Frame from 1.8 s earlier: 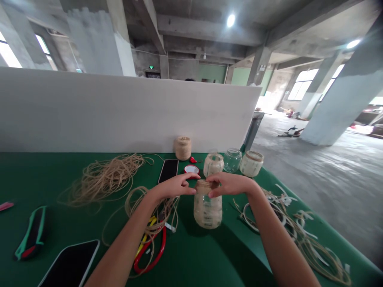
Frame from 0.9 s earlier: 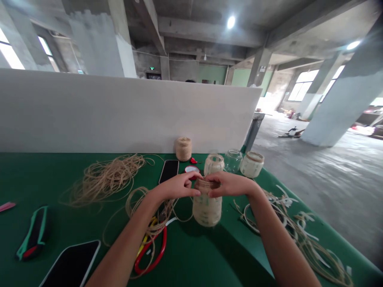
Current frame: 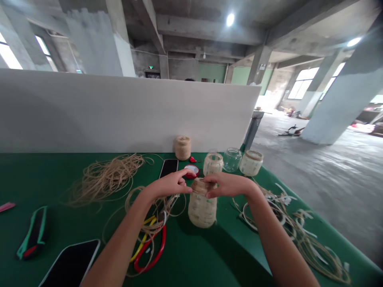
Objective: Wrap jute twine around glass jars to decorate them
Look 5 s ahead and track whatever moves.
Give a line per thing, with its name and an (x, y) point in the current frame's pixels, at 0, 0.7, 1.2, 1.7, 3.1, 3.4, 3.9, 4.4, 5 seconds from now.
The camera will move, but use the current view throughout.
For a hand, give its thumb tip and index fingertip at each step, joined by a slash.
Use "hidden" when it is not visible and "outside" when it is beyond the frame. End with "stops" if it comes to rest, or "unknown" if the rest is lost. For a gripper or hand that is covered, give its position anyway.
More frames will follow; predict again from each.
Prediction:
left hand: (193, 190)/(196, 178) (195, 189)/(199, 175) (199, 193)/(201, 182) (199, 192)/(200, 183) (192, 190)/(196, 179) (193, 191)/(198, 178) (197, 191)/(201, 181) (196, 194)/(200, 181) (201, 195)/(202, 185)

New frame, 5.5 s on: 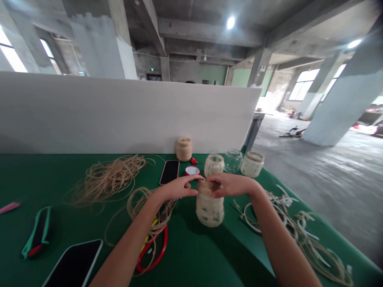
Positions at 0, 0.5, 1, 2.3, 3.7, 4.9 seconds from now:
twine-wrapped glass jar: (210, 205) (212, 204) (200, 205) (207, 207) (206, 205) (210, 205)
right hand: (215, 197)/(214, 191) (207, 197)/(208, 192) (206, 198)/(203, 191) (209, 201)/(210, 192) (206, 197)/(212, 192) (212, 197)/(217, 191)

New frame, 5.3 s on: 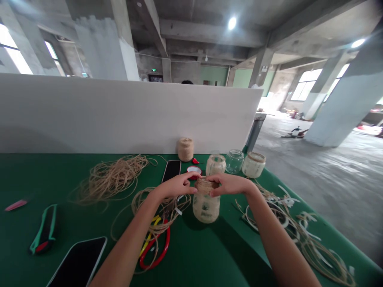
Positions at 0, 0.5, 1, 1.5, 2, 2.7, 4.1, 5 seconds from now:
twine-wrapped glass jar: (206, 201) (211, 202) (206, 201) (211, 203) (205, 203) (206, 202) outside outside
loosely coiled jute twine strand: (156, 210) (155, 210) (157, 210) (157, 211) (160, 211) (162, 210) (142, 248) outside
left hand: (197, 191)/(201, 177) (204, 194)/(208, 180) (197, 191)/(201, 177) (207, 194)/(209, 178) (199, 191)/(204, 178) (203, 189)/(205, 176) (192, 268)/(204, 236) outside
right hand: (211, 196)/(212, 191) (212, 196)/(217, 192) (212, 196)/(212, 192) (214, 196)/(219, 193) (214, 198)/(212, 194) (211, 194)/(217, 191) outside/(214, 276) outside

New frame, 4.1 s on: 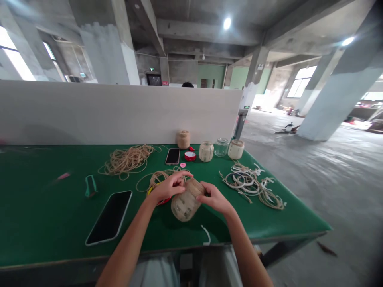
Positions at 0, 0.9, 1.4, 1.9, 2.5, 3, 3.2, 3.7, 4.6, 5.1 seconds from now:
twine-wrapped glass jar: (187, 201) (193, 224) (196, 227) (196, 231) (195, 225) (196, 232) (195, 230) (195, 229) (199, 229) (199, 229)
loosely coiled jute twine strand: (159, 180) (163, 194) (164, 195) (166, 197) (165, 195) (162, 199) (163, 197) (162, 198) (165, 200) (165, 199)
left hand: (186, 189)/(193, 178) (201, 212)/(201, 203) (206, 213)/(202, 203) (209, 216)/(204, 209) (207, 218)/(202, 205) (212, 215)/(202, 208) (213, 207)/(202, 204) (214, 206)/(198, 205) (207, 208)/(202, 206) (207, 209)/(202, 209)
right hand: (197, 199)/(198, 195) (205, 225)/(201, 215) (209, 229)/(205, 218) (210, 225)/(204, 222) (206, 232)/(202, 217) (207, 227)/(203, 217) (209, 230)/(204, 219) (206, 218)/(206, 224) (211, 228)/(209, 229) (213, 229)/(209, 229)

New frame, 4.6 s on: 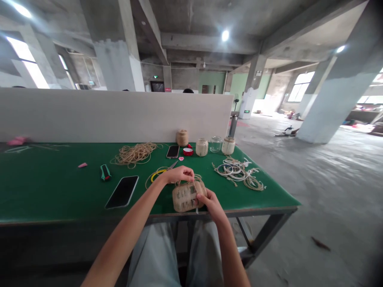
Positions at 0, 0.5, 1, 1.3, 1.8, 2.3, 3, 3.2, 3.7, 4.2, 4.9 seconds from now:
loosely coiled jute twine strand: (165, 175) (165, 175) (166, 176) (176, 174) stops
right hand: (198, 194)/(197, 197) (199, 195)/(198, 197) (197, 190)/(195, 191) (199, 193)/(197, 188) (202, 185)/(198, 193) (199, 189)/(196, 188) (198, 188)/(195, 189) (198, 191)/(196, 189) (201, 189)/(196, 189) (199, 192)/(196, 188) (202, 190)/(198, 195)

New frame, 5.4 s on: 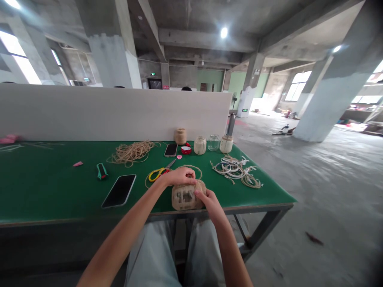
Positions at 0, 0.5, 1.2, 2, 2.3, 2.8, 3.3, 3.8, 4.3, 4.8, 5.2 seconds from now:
right hand: (196, 190)/(195, 195) (196, 194)/(195, 197) (196, 189)/(194, 194) (196, 193)/(195, 192) (196, 192)/(196, 196) (195, 194)/(195, 197) (197, 199)/(195, 196) (196, 193)/(194, 190) (197, 194)/(196, 193) (197, 197)/(195, 191) (197, 199)/(195, 191)

